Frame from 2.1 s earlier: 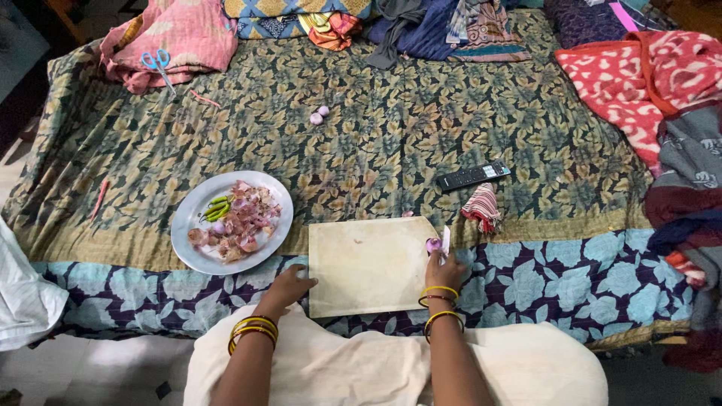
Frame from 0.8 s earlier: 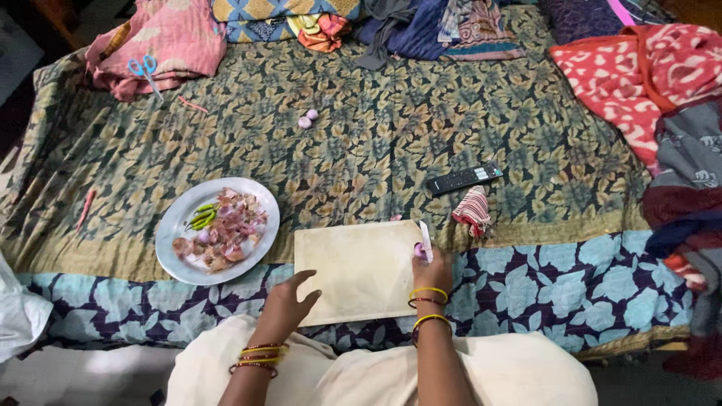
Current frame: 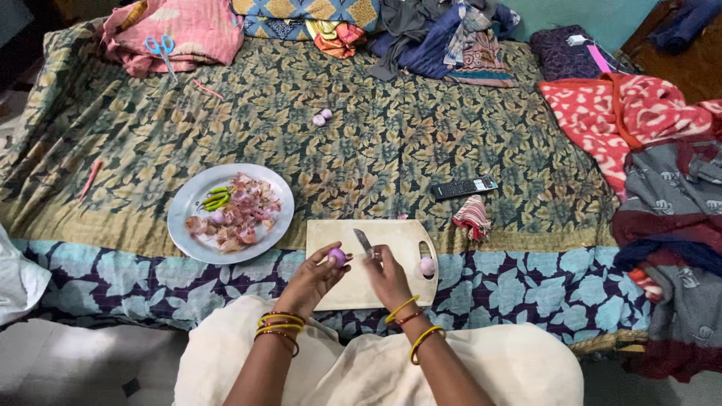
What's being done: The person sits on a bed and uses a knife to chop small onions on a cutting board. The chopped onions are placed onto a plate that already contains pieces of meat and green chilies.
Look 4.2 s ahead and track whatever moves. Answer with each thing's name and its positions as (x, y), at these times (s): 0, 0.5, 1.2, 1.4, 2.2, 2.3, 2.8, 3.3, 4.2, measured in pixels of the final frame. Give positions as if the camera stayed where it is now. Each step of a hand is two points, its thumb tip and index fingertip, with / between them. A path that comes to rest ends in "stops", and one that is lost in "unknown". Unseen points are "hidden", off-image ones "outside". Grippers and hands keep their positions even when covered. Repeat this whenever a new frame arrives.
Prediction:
knife with blue handle: (369, 249) (380, 250) (360, 262) (360, 264) (366, 260) (368, 260) (366, 257) (371, 258) (373, 263)
small purple onion: (336, 258) (330, 258) (345, 269) (348, 271) (350, 268) (351, 268) (343, 281) (327, 275) (340, 267)
left hand: (333, 258)/(341, 246) (325, 256)/(333, 245) (345, 276)/(349, 259) (346, 280)/(352, 263) (359, 281)/(350, 262) (358, 279)/(347, 263) (339, 261)/(353, 262) (328, 259)/(329, 250) (342, 274)/(334, 254)
right hand: (367, 259)/(368, 258) (367, 263)/(379, 274) (352, 270)/(356, 284) (355, 272)/(354, 288) (366, 264)/(362, 278) (367, 265)/(363, 274) (367, 260)/(374, 272) (365, 262)/(377, 274) (376, 273)/(374, 262)

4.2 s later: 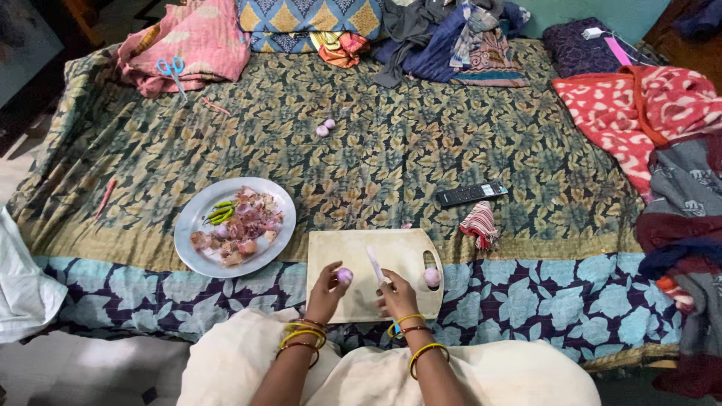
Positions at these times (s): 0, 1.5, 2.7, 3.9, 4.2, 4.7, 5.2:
knife with blue handle: (379, 272) (352, 270) (355, 290) (350, 276) (357, 277) (361, 278) (368, 272)
small purple onion: (344, 276) (346, 265) (350, 273) (335, 257) (334, 261) (318, 255) (329, 259)
left hand: (346, 283)/(339, 262) (345, 270)/(337, 266) (344, 279)/(338, 265) (331, 261)/(327, 252) (332, 264)/(332, 254) (321, 260)/(316, 248) (328, 264)/(327, 251)
right hand: (381, 283)/(380, 271) (361, 297)/(356, 273) (371, 327)/(360, 293) (359, 296)/(356, 277) (362, 291)/(362, 278) (364, 290)/(364, 276) (370, 285)/(369, 281)

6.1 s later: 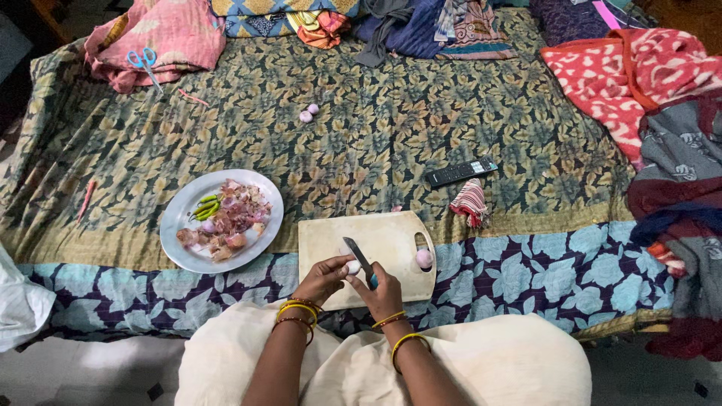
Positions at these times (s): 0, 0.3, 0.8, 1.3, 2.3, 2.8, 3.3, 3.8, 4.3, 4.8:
knife with blue handle: (363, 262) (361, 264) (362, 264) (356, 263) (364, 268) (376, 262) stops
small purple onion: (352, 267) (352, 270) (353, 270) (351, 267) (356, 268) (340, 263) (325, 259) (357, 265) (350, 260) (351, 263)
peeled onion half: (344, 246) (344, 246) (344, 246) (344, 246) (344, 246) (344, 246) (344, 246) (344, 246) (344, 246) (323, 236)
left hand: (346, 270)/(354, 259) (345, 271)/(355, 262) (347, 274)/(354, 261) (348, 273)/(354, 257) (353, 268)/(357, 260) (279, 234)/(278, 229) (327, 261)/(325, 241) (353, 264)/(351, 267) (342, 263)/(348, 250) (337, 257)/(335, 238)
right hand: (348, 277)/(368, 279) (347, 279)/(366, 280) (350, 278)/(368, 282) (356, 273)/(361, 291) (373, 260)/(366, 287) (375, 264)/(374, 284) stops

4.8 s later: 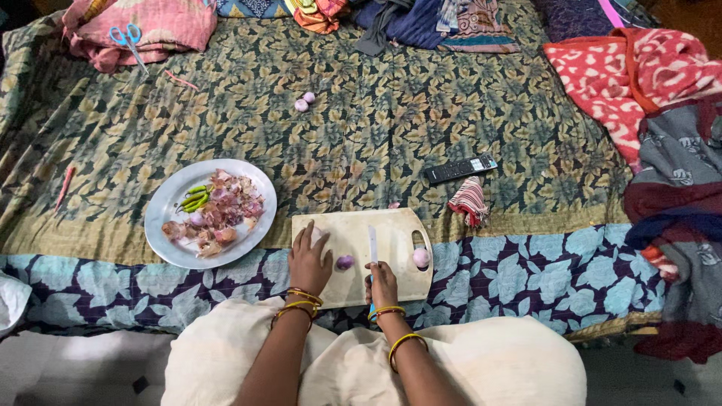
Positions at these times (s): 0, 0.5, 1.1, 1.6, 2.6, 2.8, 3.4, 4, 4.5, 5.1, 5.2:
knife with blue handle: (375, 258) (377, 261) (377, 261) (378, 261) (371, 263) (370, 264) (382, 265) (379, 267) (374, 264) (359, 263) (355, 265)
small purple onion: (344, 262) (354, 260) (360, 267) (358, 268) (360, 269) (358, 270) (366, 269) (363, 272) (358, 275) (342, 258) (343, 258)
left hand: (330, 255)/(329, 236) (352, 270)/(353, 250) (350, 270)/(351, 264) (344, 268)/(349, 262) (354, 278)/(353, 260) (352, 277)/(350, 261) (331, 264)/(332, 252) (300, 243)/(288, 225) (358, 284)/(355, 270) (342, 266)/(337, 251) (341, 266)/(339, 252)
right hand: (374, 266)/(368, 267) (367, 265)/(365, 266) (363, 268)/(362, 262) (363, 270)/(362, 264) (364, 267)/(358, 272) (362, 268)/(356, 272) (375, 264)/(366, 266) (371, 265)/(363, 271) (364, 265)/(359, 273) (360, 277)/(361, 261) (358, 279)/(359, 260)

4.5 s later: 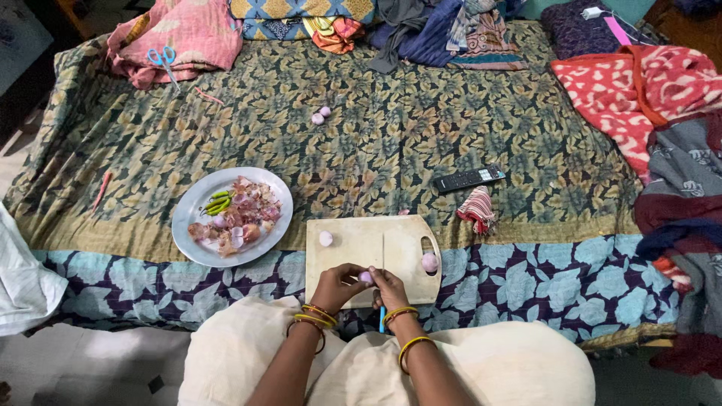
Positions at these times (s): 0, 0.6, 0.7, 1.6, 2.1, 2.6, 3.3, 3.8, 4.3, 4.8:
knife with blue handle: (382, 267) (368, 266) (364, 268) (361, 266) (362, 264) (356, 265) (357, 266) (353, 272) (358, 264) (357, 270)
small purple onion: (367, 277) (351, 261) (353, 261) (352, 256) (353, 257) (351, 259) stops
left hand: (367, 285)/(364, 272) (351, 268)/(347, 254) (351, 269)/(348, 255) (352, 264)/(348, 257) (348, 267)/(348, 258) (347, 265)/(348, 257) (349, 278)/(345, 258) (349, 277)/(349, 262) stops
right hand: (372, 268)/(368, 276) (369, 281)/(371, 265) (367, 281)/(368, 263) (365, 286)/(365, 269) (366, 288)/(366, 267) (363, 293)/(362, 269) (364, 291)/(362, 267) (364, 296)/(358, 268) (364, 290)/(361, 266) (370, 298)/(361, 268)

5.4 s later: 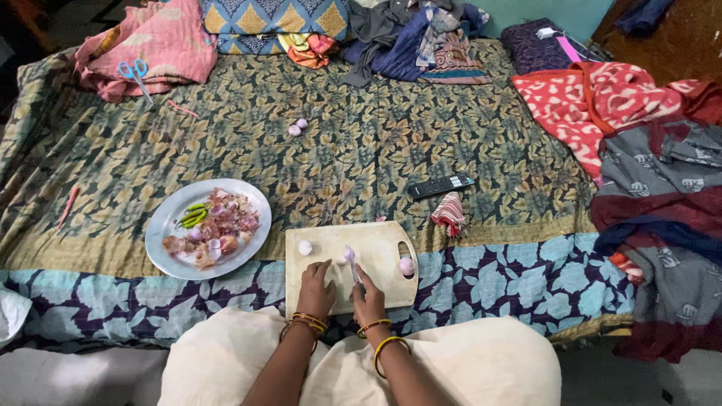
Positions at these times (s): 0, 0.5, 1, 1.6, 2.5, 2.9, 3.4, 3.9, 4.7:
knife with blue handle: (355, 274) (341, 277) (327, 276) (328, 278) (336, 271) (346, 268) (357, 266) (341, 271) (338, 273)
small pale onion piece: (347, 254) (347, 254) (347, 254) (347, 254) (347, 254) (347, 254) (358, 254) (366, 254) (366, 254)
left hand: (330, 284)/(330, 260) (322, 263)/(319, 254) (318, 263)/(319, 257) (318, 263)/(323, 260) (319, 269)/(317, 259) (320, 269)/(326, 260) (321, 271)/(324, 259) (328, 267)/(326, 260) (328, 268)/(328, 260)
right hand: (355, 287)/(355, 267) (341, 288)/(338, 267) (337, 297)/(327, 278) (336, 297)/(330, 277) (341, 288)/(339, 269) (346, 284)/(347, 265) (356, 283)/(357, 264) (345, 289)/(343, 268) (345, 294)/(341, 273)

